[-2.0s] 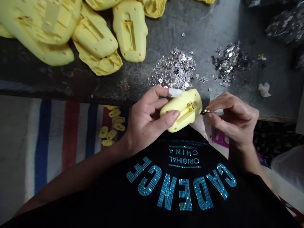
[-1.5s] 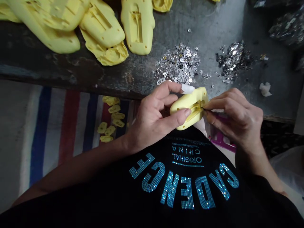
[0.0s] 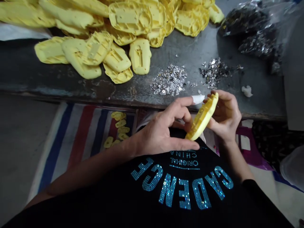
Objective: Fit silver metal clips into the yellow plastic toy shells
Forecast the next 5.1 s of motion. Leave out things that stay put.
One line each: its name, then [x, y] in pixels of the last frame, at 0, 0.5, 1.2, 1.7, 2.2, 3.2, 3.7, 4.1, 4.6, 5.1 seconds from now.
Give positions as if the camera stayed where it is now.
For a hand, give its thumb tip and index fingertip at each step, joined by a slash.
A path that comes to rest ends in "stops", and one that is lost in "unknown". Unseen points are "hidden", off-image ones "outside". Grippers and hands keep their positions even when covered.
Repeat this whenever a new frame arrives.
yellow plastic toy shell: [202, 117] [212, 124] [96, 132] hidden hidden hidden hidden hidden hidden hidden
yellow plastic toy shell: [140, 56] [140, 56] [140, 56] [148, 56] [170, 104] [173, 97] [173, 98] [172, 97] [178, 99] [198, 118]
left hand: [199, 148]/[206, 104] [195, 158]/[212, 118] unknown
right hand: [200, 113]/[210, 92] [209, 124]/[226, 98] [142, 64]/[150, 48] [154, 58]/[152, 48] [188, 94]/[185, 87] [197, 101]/[192, 98] [196, 103]/[188, 96] [198, 106]/[190, 96] [193, 100]/[194, 88] [203, 109]/[208, 96]

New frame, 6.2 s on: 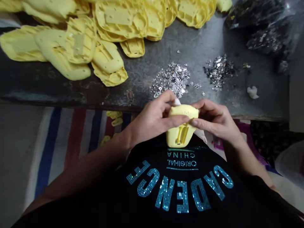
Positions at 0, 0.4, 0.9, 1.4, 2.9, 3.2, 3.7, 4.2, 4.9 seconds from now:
yellow plastic toy shell: [182, 125] [178, 114] [178, 111] [183, 116] [183, 118] [186, 117] [201, 122] [203, 120] [174, 108]
small silver metal clip: hidden hidden [205, 97] [193, 112] hidden hidden hidden hidden hidden
left hand: [189, 123]/[180, 111] [174, 117]/[173, 103] [175, 110]/[175, 100] [184, 118]/[183, 103] [183, 116]/[182, 106] [192, 126]/[186, 102] [203, 149]/[204, 113] [201, 143]/[205, 113] [171, 115]/[165, 113]
right hand: [191, 124]/[191, 112] [207, 102]/[207, 99] [204, 96]/[205, 100] [192, 113]/[200, 114] [190, 111]/[194, 106] [191, 114]/[193, 99] [206, 120]/[214, 104] [204, 121]/[219, 103] [201, 92]/[202, 87]

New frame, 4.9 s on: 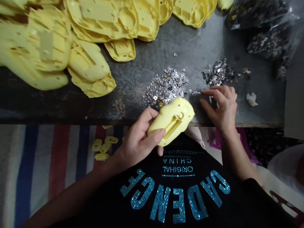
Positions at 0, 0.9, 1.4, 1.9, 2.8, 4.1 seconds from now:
yellow plastic toy shell: [171, 121] [163, 121] [161, 122] [161, 122] [174, 125] [181, 131]
left hand: [168, 130]/[161, 126] [154, 119]/[155, 123] [150, 121]/[148, 125] [151, 121]/[146, 126] [172, 123]/[162, 129] [180, 134]/[168, 139]
right hand: [200, 100]/[201, 94] [205, 105]/[204, 98] [201, 96]/[202, 94] [194, 105]/[195, 107] [193, 129]/[191, 130] [193, 134]/[195, 122]

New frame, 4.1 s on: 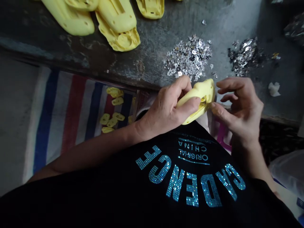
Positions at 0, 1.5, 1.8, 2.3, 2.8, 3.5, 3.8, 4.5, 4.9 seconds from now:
yellow plastic toy shell: [196, 101] [218, 109] [228, 122] [197, 97] [85, 111] hidden hidden hidden hidden
yellow plastic toy shell: [151, 7] [151, 7] [151, 7] [151, 7] [151, 4] [196, 64] [188, 97] [178, 85] [185, 87]
left hand: [198, 99]/[186, 101] [219, 139]/[215, 117] [216, 157]/[236, 111] [177, 137]/[185, 102] unknown
right hand: [209, 105]/[215, 91] [216, 108]/[226, 79] [225, 119]/[247, 87] [199, 100]/[209, 61] [158, 18]/[157, 26] [229, 66]/[220, 76] [226, 96]/[226, 95] [212, 82]/[209, 82] [213, 86]/[211, 83]

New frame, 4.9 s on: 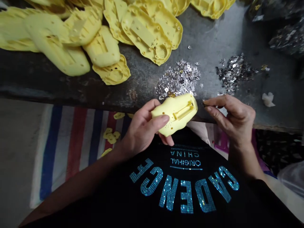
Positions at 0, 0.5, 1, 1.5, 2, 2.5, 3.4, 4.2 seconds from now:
yellow plastic toy shell: [175, 114] [174, 122] [170, 127] [170, 128] [172, 126] [172, 127] [177, 136] [206, 135]
small silver metal clip: [204, 101] [203, 107] [198, 109] [198, 109] [194, 114] [199, 110] [200, 115] hidden
left hand: [172, 116]/[159, 114] [173, 124]/[164, 122] [175, 126]/[164, 125] [176, 126]/[166, 127] [176, 123]/[166, 121] [175, 126]/[167, 121] [186, 136]/[171, 132] [205, 160]/[194, 145]
right hand: [204, 107]/[200, 106] [204, 113]/[202, 113] [202, 116]/[194, 115] [202, 116]/[194, 114] [206, 117]/[200, 111] [206, 120]/[195, 112] [206, 120]/[200, 116] [209, 123]/[209, 110]

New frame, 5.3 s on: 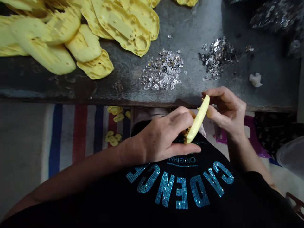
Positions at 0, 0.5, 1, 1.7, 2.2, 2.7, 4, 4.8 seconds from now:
yellow plastic toy shell: [198, 120] [201, 132] [190, 96] [169, 106] [147, 101] [165, 105] [170, 115] [174, 114]
left hand: [200, 154]/[190, 136] [192, 168]/[213, 112] [177, 110]/[174, 94] [166, 118]/[161, 91] [134, 90]/[145, 82] [155, 94]/[166, 88] [171, 110]/[172, 100] [175, 116]/[174, 100]
right hand: [203, 107]/[202, 96] [214, 115]/[211, 101] [203, 109]/[209, 100] [180, 110]/[184, 108] [190, 81]/[186, 80] [195, 106]/[195, 108] [178, 108]/[182, 112] [178, 112]/[178, 94]

